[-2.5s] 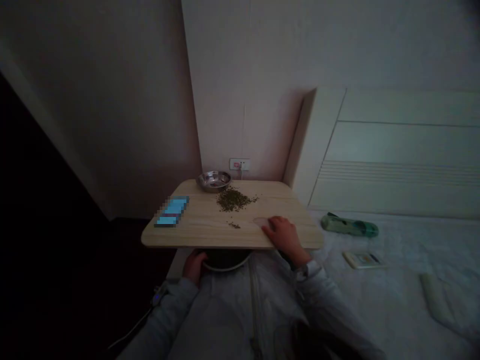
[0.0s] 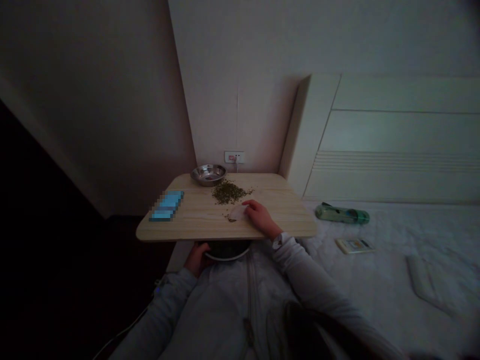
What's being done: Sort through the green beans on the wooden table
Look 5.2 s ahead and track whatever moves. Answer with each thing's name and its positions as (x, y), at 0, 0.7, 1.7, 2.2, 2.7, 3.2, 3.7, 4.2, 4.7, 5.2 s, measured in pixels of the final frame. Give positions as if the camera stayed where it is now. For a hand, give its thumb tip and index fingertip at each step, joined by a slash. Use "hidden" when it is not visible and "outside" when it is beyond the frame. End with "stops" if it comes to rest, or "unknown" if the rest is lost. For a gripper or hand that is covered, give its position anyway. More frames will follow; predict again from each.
translucent plastic scraper: (238, 213) (237, 215) (246, 221) (240, 218) (246, 219) (245, 217) (243, 218) (241, 220) (232, 226) (246, 211)
right hand: (249, 210)/(242, 206) (248, 212)/(241, 208) (257, 219)/(250, 215) (249, 220)/(243, 214) (256, 220)/(250, 214) (255, 218)/(250, 212) (254, 219)/(248, 212) (252, 221)/(246, 215) (242, 228)/(235, 221) (256, 210)/(251, 204)

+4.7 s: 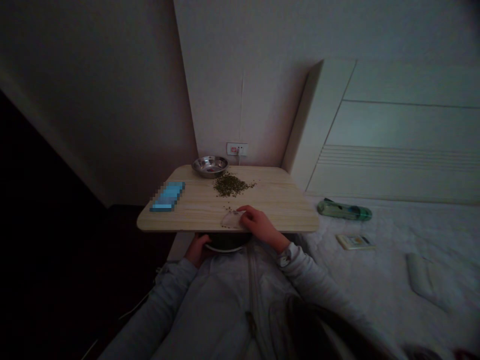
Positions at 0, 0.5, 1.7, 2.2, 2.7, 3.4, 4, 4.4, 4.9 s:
translucent plastic scraper: (233, 219) (247, 204) (242, 209) (243, 209) (243, 210) (247, 211) stops
right hand: (243, 221)/(236, 213) (258, 204)/(252, 198) (253, 208)/(247, 203) (254, 209)/(248, 204) (254, 210)/(248, 205) stops

